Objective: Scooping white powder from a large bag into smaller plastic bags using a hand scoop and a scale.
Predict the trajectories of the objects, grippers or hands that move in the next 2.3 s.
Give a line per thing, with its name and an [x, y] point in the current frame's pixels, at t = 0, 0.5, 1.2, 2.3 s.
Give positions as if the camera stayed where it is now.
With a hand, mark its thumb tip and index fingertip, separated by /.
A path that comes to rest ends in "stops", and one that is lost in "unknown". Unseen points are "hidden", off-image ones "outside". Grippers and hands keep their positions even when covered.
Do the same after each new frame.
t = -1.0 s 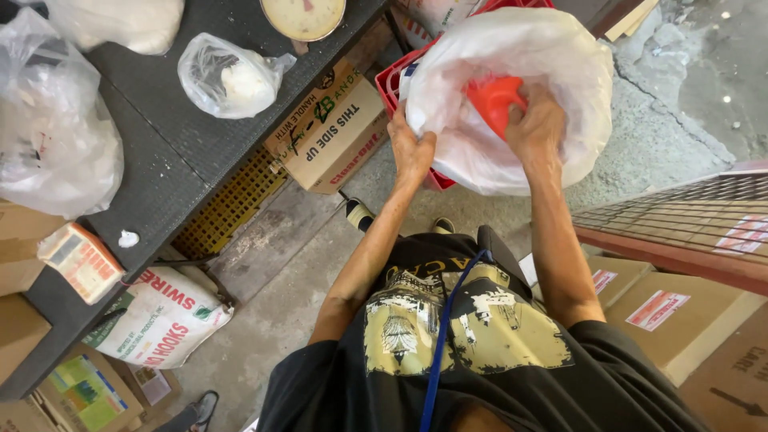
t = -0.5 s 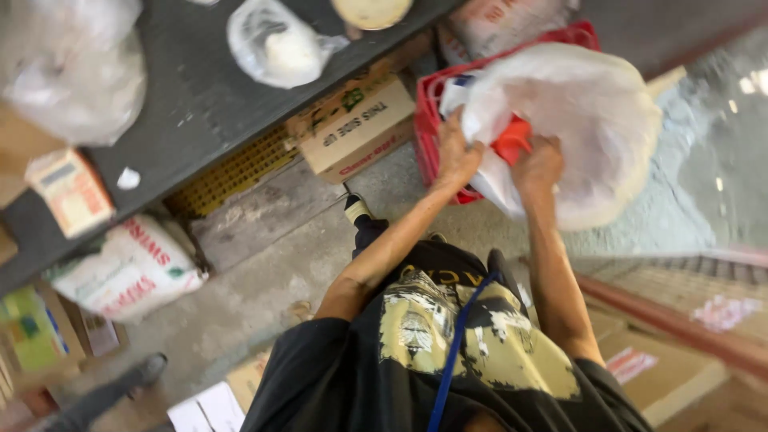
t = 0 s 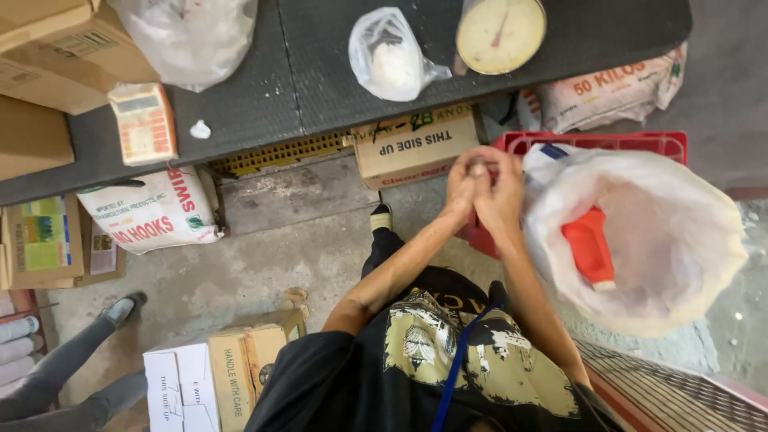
small clear plastic bag of white powder: [390, 58] [389, 59] [400, 61] [384, 86]
left hand: [488, 169]/[492, 151] [359, 33]/[331, 24] [360, 30]/[365, 41] [334, 48]/[343, 45]
right hand: [480, 168]/[486, 152] [398, 51]/[417, 41] [434, 29]/[421, 26] [395, 80]/[395, 84]

